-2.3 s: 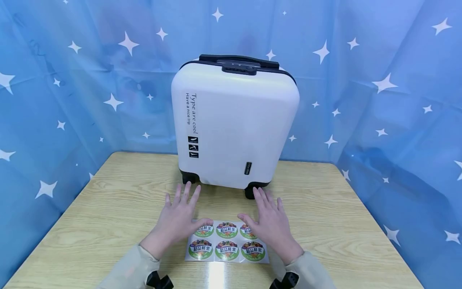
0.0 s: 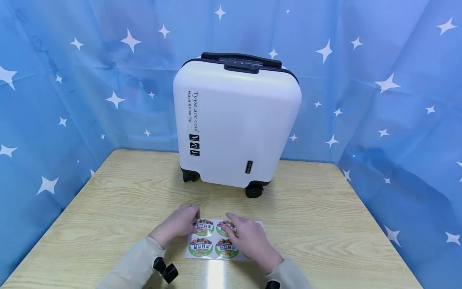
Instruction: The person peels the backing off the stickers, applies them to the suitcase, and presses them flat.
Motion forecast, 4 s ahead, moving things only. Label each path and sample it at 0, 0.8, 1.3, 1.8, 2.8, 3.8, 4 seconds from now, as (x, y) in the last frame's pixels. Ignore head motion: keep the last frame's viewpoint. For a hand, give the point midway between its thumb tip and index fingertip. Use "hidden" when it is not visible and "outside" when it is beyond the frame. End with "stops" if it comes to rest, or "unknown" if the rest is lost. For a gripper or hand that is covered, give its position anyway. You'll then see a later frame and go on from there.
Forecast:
white backing sheet with oval stickers: (227, 239) (233, 225) (235, 221) (236, 222) (233, 219) (228, 223) (228, 223)
colorful oval fruit sticker: (204, 227) (210, 213) (215, 206) (218, 204) (219, 202) (218, 207) (219, 208)
left hand: (204, 227) (211, 212) (215, 204) (219, 202) stops
right hand: (230, 221) (223, 220) (221, 213) (220, 207) stops

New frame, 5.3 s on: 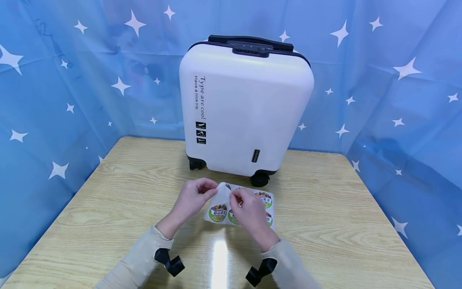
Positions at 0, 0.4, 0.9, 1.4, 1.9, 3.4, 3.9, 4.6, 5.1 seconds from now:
white backing sheet with oval stickers: (240, 206) (240, 205) (239, 204) (239, 204) (239, 204) (233, 215) stops
colorful oval fruit sticker: (227, 191) (228, 193) (231, 194) (235, 193) (237, 193) (233, 181) (231, 183) (230, 178) (233, 182)
left hand: (223, 189) (221, 189) (218, 190) (215, 190) (212, 192) (222, 182) (230, 181) (232, 184) (229, 185)
right hand: (237, 196) (240, 195) (245, 195) (251, 194) (253, 193) (248, 186) (243, 188) (235, 193) (239, 191)

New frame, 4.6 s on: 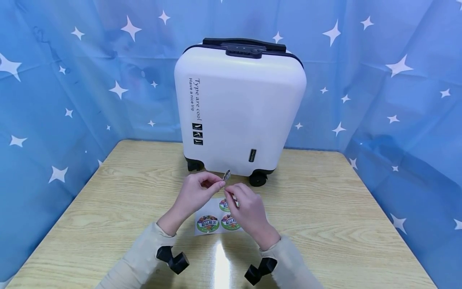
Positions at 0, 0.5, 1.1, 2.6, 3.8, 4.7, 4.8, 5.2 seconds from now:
colorful oval fruit sticker: (227, 177) (230, 181) (228, 185) (224, 156) (220, 122) (218, 102) (218, 100) (218, 94)
left hand: (229, 184) (225, 184) (224, 186) (216, 153) (212, 118) (211, 97) (211, 95) (211, 89)
right hand: (231, 192) (236, 190) (246, 184) (243, 162) (240, 125) (236, 104) (237, 102) (236, 96)

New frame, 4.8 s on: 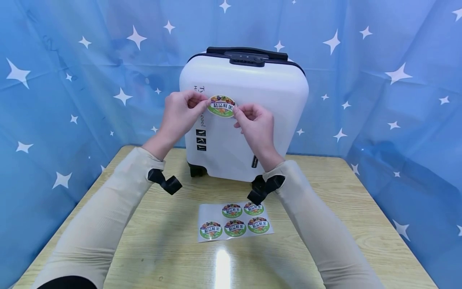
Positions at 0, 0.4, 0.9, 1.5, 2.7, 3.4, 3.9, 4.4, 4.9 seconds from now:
colorful oval fruit sticker: (222, 106) (222, 100) (221, 98) stops
right hand: (240, 108) (240, 102) (237, 99) (237, 98) (243, 103) (228, 98) (228, 108) (228, 108) (230, 102)

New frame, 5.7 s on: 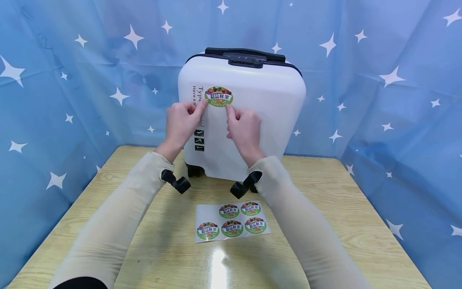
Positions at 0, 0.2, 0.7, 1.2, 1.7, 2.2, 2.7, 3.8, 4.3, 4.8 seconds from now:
left hand: (209, 110) (211, 113) (212, 121) (214, 132) (220, 141) (225, 149) (226, 161) (229, 191) (227, 202) (224, 209)
right hand: (231, 117) (232, 119) (236, 123) (238, 133) (239, 141) (242, 150) (245, 161) (244, 187) (241, 197) (238, 205)

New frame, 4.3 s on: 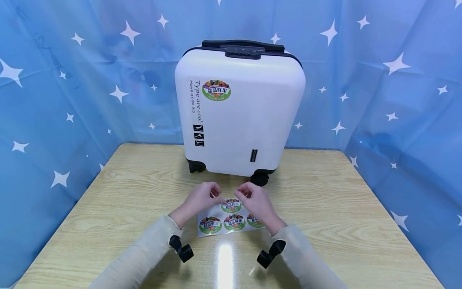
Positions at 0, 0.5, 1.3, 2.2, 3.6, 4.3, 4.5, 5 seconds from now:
left hand: (228, 197) (225, 204) (220, 210) (225, 204) (235, 198) (235, 199) stops
right hand: (242, 192) (239, 200) (236, 206) stops

